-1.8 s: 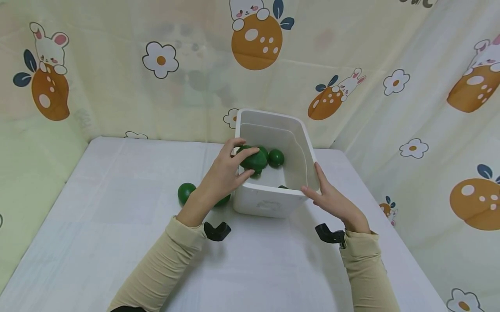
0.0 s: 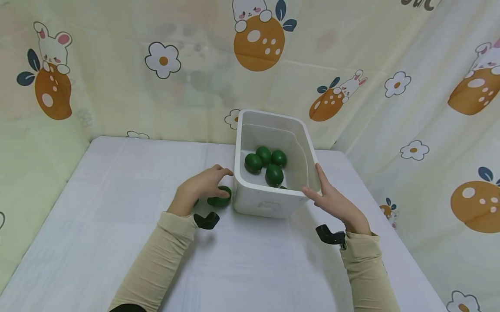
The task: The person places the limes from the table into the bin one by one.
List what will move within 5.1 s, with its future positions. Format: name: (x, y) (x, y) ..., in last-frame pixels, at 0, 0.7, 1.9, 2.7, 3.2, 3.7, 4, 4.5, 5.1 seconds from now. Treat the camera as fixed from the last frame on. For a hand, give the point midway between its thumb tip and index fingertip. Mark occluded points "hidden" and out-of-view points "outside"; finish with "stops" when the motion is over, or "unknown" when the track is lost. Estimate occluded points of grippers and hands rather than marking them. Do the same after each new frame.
green lime: (220, 196) (220, 196) (221, 196) (221, 193) (221, 189) (220, 178) (220, 172) (219, 162) (217, 152)
left hand: (240, 183) (241, 191) (238, 197) (238, 193) (238, 189) (236, 177) (236, 171) (234, 161) (232, 150)

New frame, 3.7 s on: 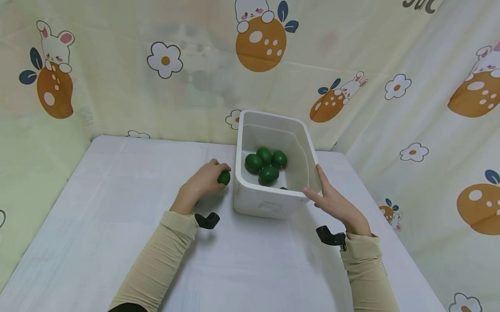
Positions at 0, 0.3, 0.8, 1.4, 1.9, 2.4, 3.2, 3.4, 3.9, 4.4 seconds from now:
green lime: (221, 179) (221, 172) (220, 163) (219, 153) (218, 148) (219, 145) (223, 142) (226, 143) (237, 148) (243, 153)
left hand: (237, 177) (236, 171) (235, 162) (233, 151) (233, 145) (235, 143) (239, 140) (242, 141) (253, 147) (259, 152)

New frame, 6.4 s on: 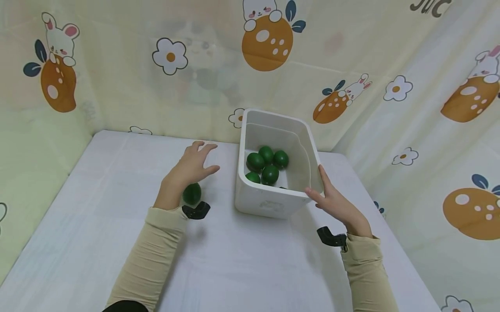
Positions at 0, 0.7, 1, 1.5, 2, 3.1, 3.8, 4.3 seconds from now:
green lime: (191, 194) (191, 194) (191, 194) (193, 192) (198, 187) (197, 181) (197, 168) (198, 161)
left hand: (227, 157) (214, 184) (213, 188) (215, 189) (219, 184) (215, 185) (215, 171) (216, 163)

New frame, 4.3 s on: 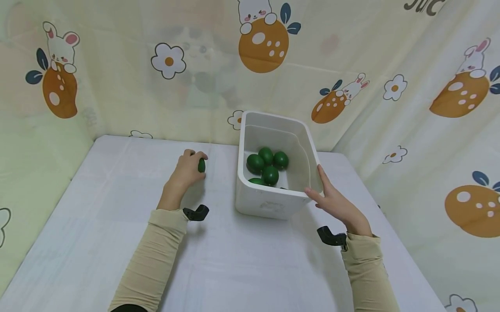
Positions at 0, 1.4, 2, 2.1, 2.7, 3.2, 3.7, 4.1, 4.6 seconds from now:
green lime: (197, 163) (201, 147) (203, 143) (203, 142) (213, 141) (230, 144) (240, 150) (244, 152) (256, 160)
left hand: (215, 165) (220, 148) (223, 142) (224, 141) (235, 140) (250, 146) (260, 152) (262, 154) (261, 157)

